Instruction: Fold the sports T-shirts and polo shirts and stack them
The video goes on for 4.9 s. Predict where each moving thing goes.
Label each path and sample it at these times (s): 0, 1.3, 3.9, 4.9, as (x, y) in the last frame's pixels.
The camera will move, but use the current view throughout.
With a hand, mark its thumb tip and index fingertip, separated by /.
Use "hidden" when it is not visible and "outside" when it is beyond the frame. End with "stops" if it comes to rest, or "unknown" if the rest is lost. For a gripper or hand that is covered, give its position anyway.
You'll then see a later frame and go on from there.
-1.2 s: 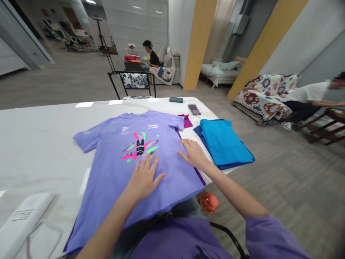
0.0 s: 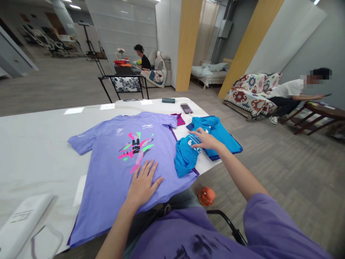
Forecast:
blue T-shirt with white PEAK logo: (188, 153) (104, 46) (77, 162) (140, 165)
right hand: (192, 146)/(189, 133) (112, 39)/outside (156, 84)/(159, 87) (180, 118)/(185, 116)

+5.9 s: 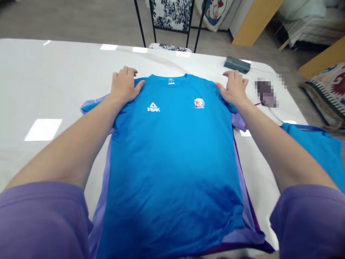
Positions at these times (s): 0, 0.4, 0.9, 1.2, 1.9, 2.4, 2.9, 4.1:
blue T-shirt with white PEAK logo: (172, 162) (166, 182) stops
blue T-shirt with white PEAK logo: (317, 151) (317, 151) (313, 182) (256, 190) hidden hidden hidden hidden
left hand: (148, 79)/(137, 74) (184, 117)/(175, 101) outside/(266, 239) outside/(239, 232) unknown
right hand: (216, 83)/(222, 79) (213, 193)/(207, 171) (324, 247)/(311, 234) (299, 240)/(306, 222) unknown

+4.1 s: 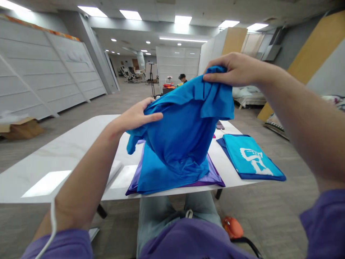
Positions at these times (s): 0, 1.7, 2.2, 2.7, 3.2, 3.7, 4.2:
blue T-shirt with white PEAK logo: (183, 126) (199, 123) (183, 139) (174, 148) (176, 163) (177, 152) (177, 152)
turquoise T-shirt with green logo: (251, 156) (251, 156) (251, 156) (251, 156) (251, 156) (243, 151) (240, 158)
left hand: (163, 116)/(160, 108) (161, 97)/(158, 103) unknown
right hand: (206, 82)/(206, 79) (258, 53)/(258, 59) unknown

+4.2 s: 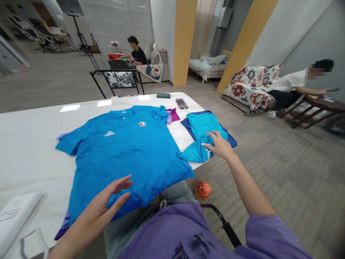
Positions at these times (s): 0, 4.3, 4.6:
turquoise T-shirt with green logo: (202, 137) (112, 125) (135, 152)
left hand: (127, 197)/(131, 177) outside unknown
right hand: (204, 144)/(206, 138) (151, 34)/(152, 34) (151, 104)/(155, 101)

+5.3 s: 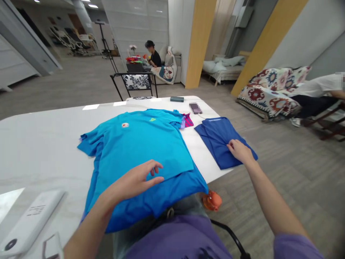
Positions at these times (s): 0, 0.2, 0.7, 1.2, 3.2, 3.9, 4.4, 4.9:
dark blue polo shirt with striped trim: (224, 140) (230, 143) (221, 152) hidden (128, 132) (146, 166) (144, 174) (144, 174)
blue Yantai Marathon T-shirt: hidden hidden hidden hidden (230, 148) (230, 148) (224, 142) (201, 198)
left hand: (163, 178)/(163, 170) (149, 202)/(152, 191) unknown
right hand: (228, 145)/(230, 147) (229, 167)/(231, 170) (230, 124)/(229, 123) unknown

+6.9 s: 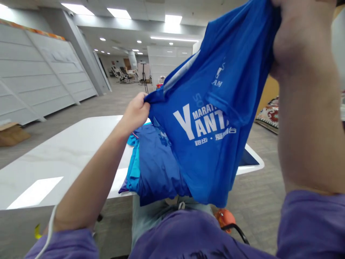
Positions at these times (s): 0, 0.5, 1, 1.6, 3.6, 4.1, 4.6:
blue Yantai Marathon T-shirt: (213, 115) (180, 133) (160, 144) (160, 160) stops
navy T-shirt with paisley shoulders: (248, 158) (248, 158) (248, 158) (248, 158) (236, 105) (198, 85) (168, 139)

